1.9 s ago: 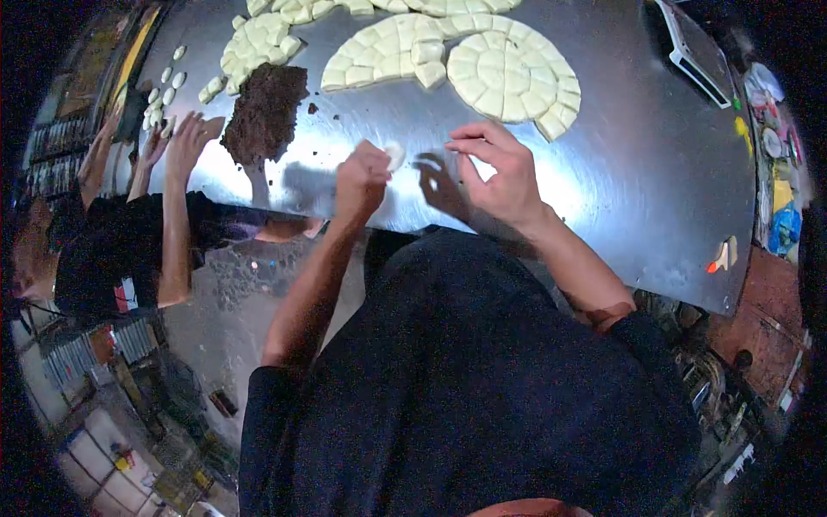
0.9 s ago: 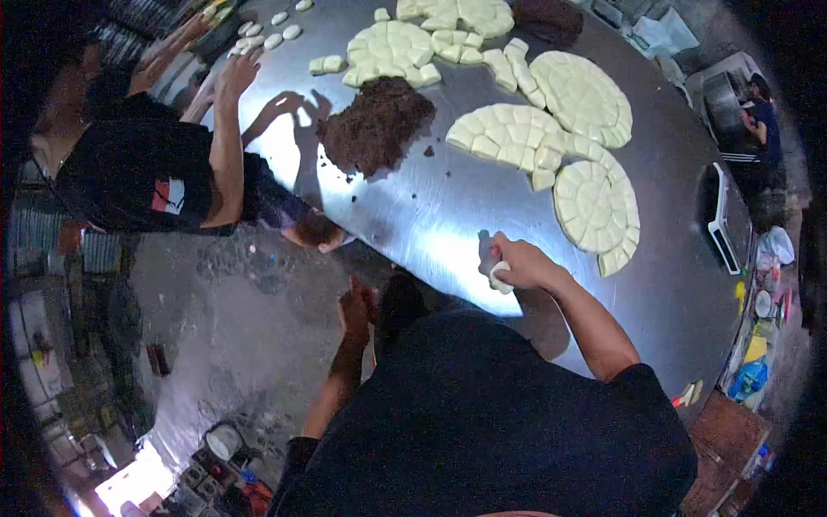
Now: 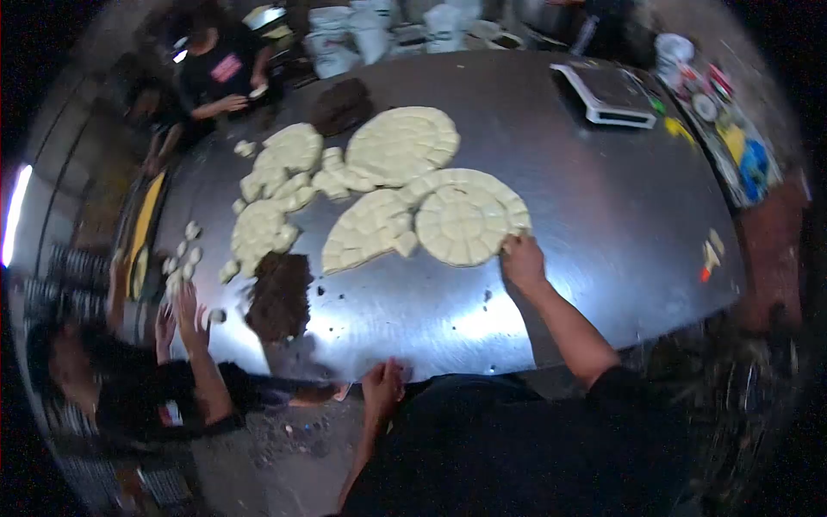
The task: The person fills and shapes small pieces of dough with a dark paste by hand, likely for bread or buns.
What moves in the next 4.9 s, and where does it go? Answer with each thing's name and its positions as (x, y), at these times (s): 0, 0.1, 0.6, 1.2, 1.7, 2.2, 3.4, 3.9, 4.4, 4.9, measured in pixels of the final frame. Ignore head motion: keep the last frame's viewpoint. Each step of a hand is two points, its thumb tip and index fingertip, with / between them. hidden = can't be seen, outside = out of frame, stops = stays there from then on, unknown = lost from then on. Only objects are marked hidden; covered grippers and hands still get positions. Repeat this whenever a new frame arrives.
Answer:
small pale dough piece: (512, 242) (513, 246) (428, 293) (327, 357) (321, 362) (312, 290) (336, 264) (376, 293) (409, 330) (403, 342)
left hand: (392, 359)/(401, 370) (403, 344)/(411, 355) (425, 309)/(427, 298) (305, 356)/(307, 349) (314, 370)/(313, 361) (295, 290)/(302, 280) (332, 281)/(348, 274) (367, 298)/(370, 305) (397, 324)/(395, 334) (326, 397)/(351, 401)
right hand: (510, 255)/(509, 240) (511, 253)/(513, 245) (415, 251)/(437, 269) (316, 318)/(314, 315) (305, 264)/(305, 263) (340, 281)/(316, 264) (370, 306)/(365, 289) (436, 336)/(424, 329) (362, 298)/(344, 249) (394, 349)/(390, 334)

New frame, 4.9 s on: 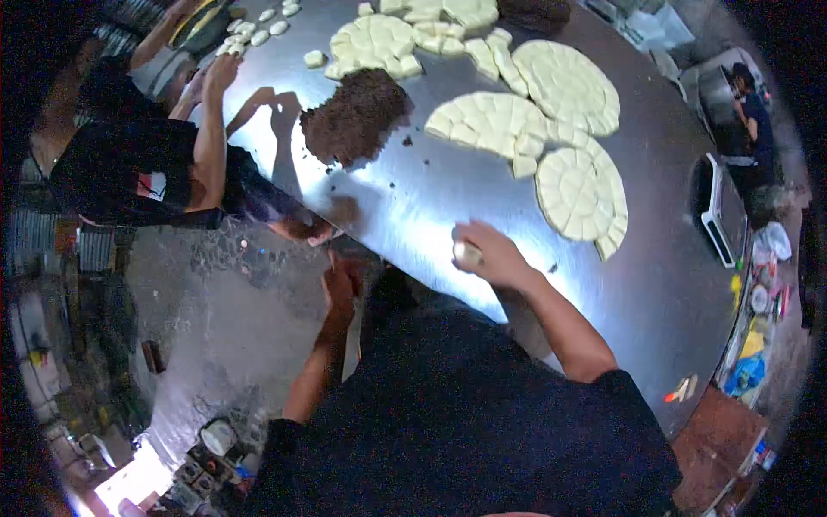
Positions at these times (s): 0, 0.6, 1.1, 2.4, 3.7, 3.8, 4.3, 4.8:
small pale dough piece: (605, 247) (605, 247) (592, 257) (341, 228) (566, 174) (561, 168) (575, 154) (593, 176)
left hand: (336, 251)/(358, 271) (361, 215)/(380, 237) (508, 246)/(505, 260) (336, 231)/(342, 222) (553, 160)/(556, 135) (556, 173)/(555, 144) (548, 134)/(564, 144) (560, 177)/(572, 207)
right hand: (460, 257)/(464, 239) (497, 181)/(504, 174) (594, 253)/(597, 248) (386, 122)/(387, 119) (556, 184)/(575, 172) (542, 198)/(559, 188) (571, 196)/(595, 190) (570, 206)/(584, 200)

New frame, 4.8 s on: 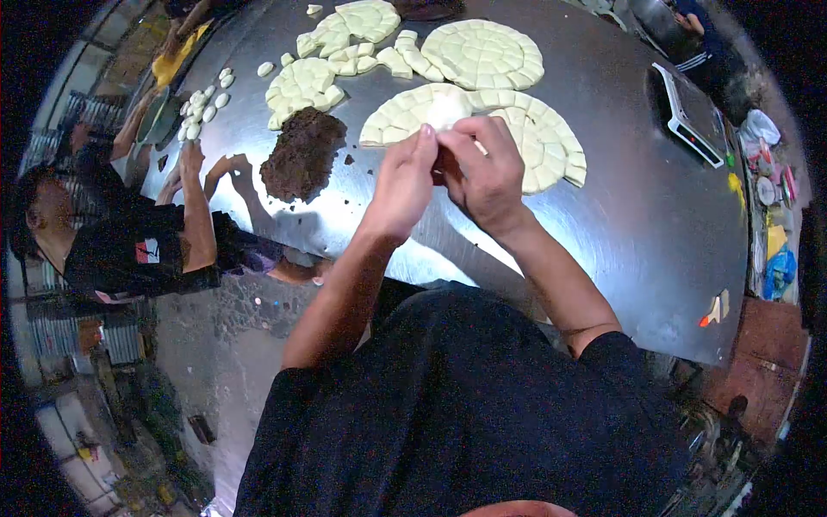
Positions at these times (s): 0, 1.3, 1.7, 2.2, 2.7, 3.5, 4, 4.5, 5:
small pale dough piece: (447, 111) (442, 247) (231, 81) hidden hidden hidden hidden hidden hidden
small pale dough piece: (575, 176) (575, 176) (575, 176) (576, 175) (521, 211) (373, 180) (336, 267) (339, 185) (395, 149)
pinch of dark paste: hidden hidden hidden hidden hidden hidden hidden (320, 161) (402, 152)
left hand: (426, 128)/(455, 149) (328, 277)/(339, 280) (324, 227)/(344, 241) (357, 258)/(367, 276) (455, 217)/(457, 219) (337, 180)/(353, 180) (311, 259)/(319, 253) (313, 172)/(328, 168) (391, 148)/(398, 129)
right hand: (447, 149)/(449, 136) (439, 253)/(435, 237) (305, 118)/(312, 108) (579, 191)/(579, 183) (538, 195)/(540, 201) (372, 182)/(373, 185) (321, 158)/(310, 144) (338, 179)/(326, 163) (407, 179)/(408, 157)

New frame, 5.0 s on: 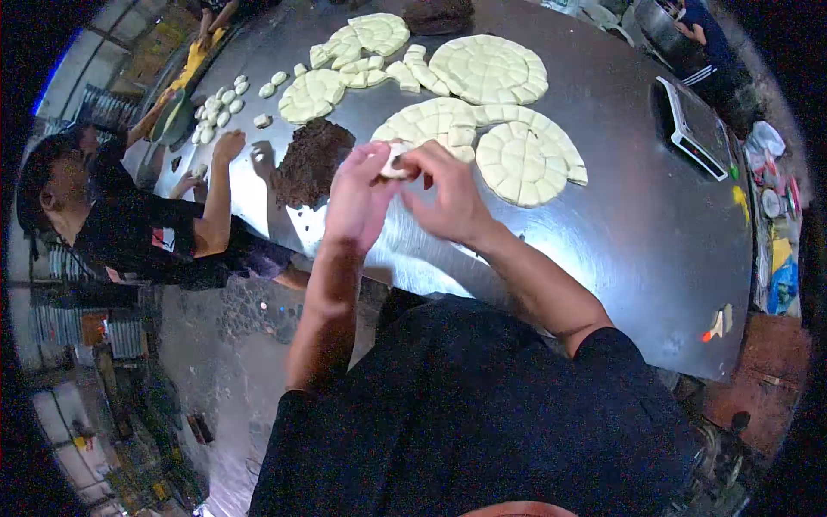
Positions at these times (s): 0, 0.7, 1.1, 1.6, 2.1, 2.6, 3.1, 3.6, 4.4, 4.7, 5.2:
small pale dough piece: (398, 160) (413, 140) (403, 144) (413, 200) (422, 244) (406, 247) hidden hidden hidden hidden hidden
small pale dough piece: (578, 174) (578, 174) (578, 174) (578, 174) (578, 174) (578, 174) (578, 174) (574, 180) (370, 195) (327, 268) (315, 232)
left hand: (391, 159)/(398, 141) (387, 140)/(413, 148) (388, 144)/(416, 153) (403, 210)/(411, 213) (417, 239)/(408, 249) (306, 285)/(331, 292) (330, 247)/(356, 260) (401, 250)/(413, 266) (333, 193)/(359, 204) (310, 260)/(316, 254) (297, 222)/(305, 218)
right hand: (405, 188)/(406, 168) (416, 159)/(414, 145) (407, 182)/(411, 169) (438, 249)/(430, 235) (408, 152)/(412, 110) (415, 254)/(413, 239) (330, 165)/(328, 162) (576, 190)/(576, 182) (384, 224)/(383, 217) (336, 186)/(326, 166) (332, 175)/(335, 168)

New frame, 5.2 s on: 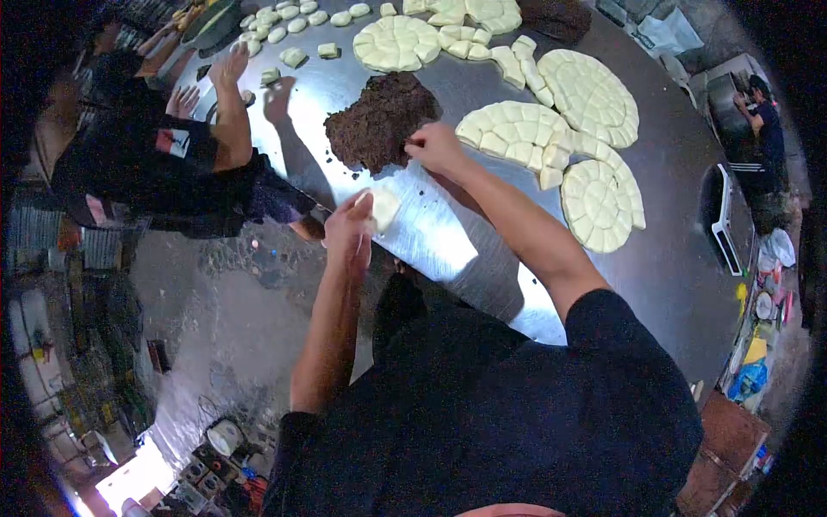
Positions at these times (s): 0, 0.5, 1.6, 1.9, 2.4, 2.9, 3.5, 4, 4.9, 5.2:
small pale dough piece: (381, 209) (511, 193) (653, 216) (635, 214) (500, 256) hidden hidden hidden hidden hidden
small pale dough piece: (550, 178) (550, 178) (550, 178) (550, 178) (550, 178) (550, 178) (550, 178) (531, 231) (380, 247) (365, 248)
pinch of dark paste: (410, 146) (515, 194) hidden hidden hidden hidden hidden hidden hidden hidden
left hand: (368, 194)/(374, 189) (501, 193)/(502, 182) (645, 212)/(642, 233) (615, 216)/(613, 219) (506, 253)/(493, 253) (388, 237)/(408, 257) (371, 243)/(394, 263) (523, 239)/(523, 233) (368, 242)/(372, 232) (358, 244)/(361, 232)
right hand: (414, 147)/(418, 139) (538, 212)/(545, 195) (636, 250)/(659, 253) (614, 254)/(628, 243) (576, 271)/(575, 254) (458, 222)/(462, 196) (499, 147)/(506, 140) (551, 214)/(544, 213) (406, 176)/(403, 158) (391, 166)/(392, 160)

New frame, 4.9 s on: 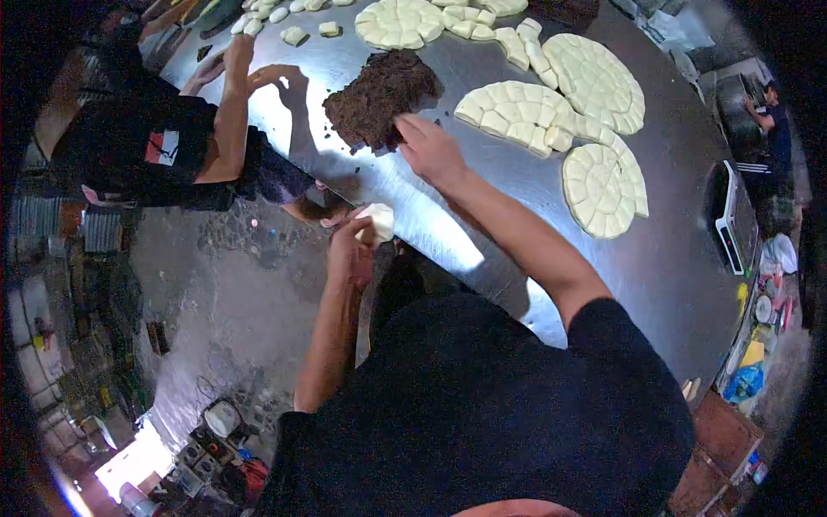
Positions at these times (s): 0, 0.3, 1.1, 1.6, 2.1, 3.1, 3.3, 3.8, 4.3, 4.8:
small pale dough piece: (376, 222) (360, 223) (525, 184) (598, 180) (616, 173) (495, 230) (497, 229) (489, 233) (462, 162) hidden
left hand: (363, 217)/(367, 207) (352, 218)/(357, 206) (521, 180)/(527, 170) (598, 176)/(604, 155) (611, 183)/(617, 198) (498, 229)/(493, 225) (502, 234)/(488, 236) (378, 232)/(385, 230) (376, 250)/(391, 256) (395, 243)/(402, 259)
right hand: (404, 150)/(401, 132) (389, 142)/(391, 136) (543, 194)/(552, 178) (611, 209)/(626, 199) (616, 231)/(636, 228) (570, 266)/(570, 257) (584, 242)/(586, 226) (472, 205)/(474, 184) (479, 158)/(473, 132) (550, 133)/(558, 122)

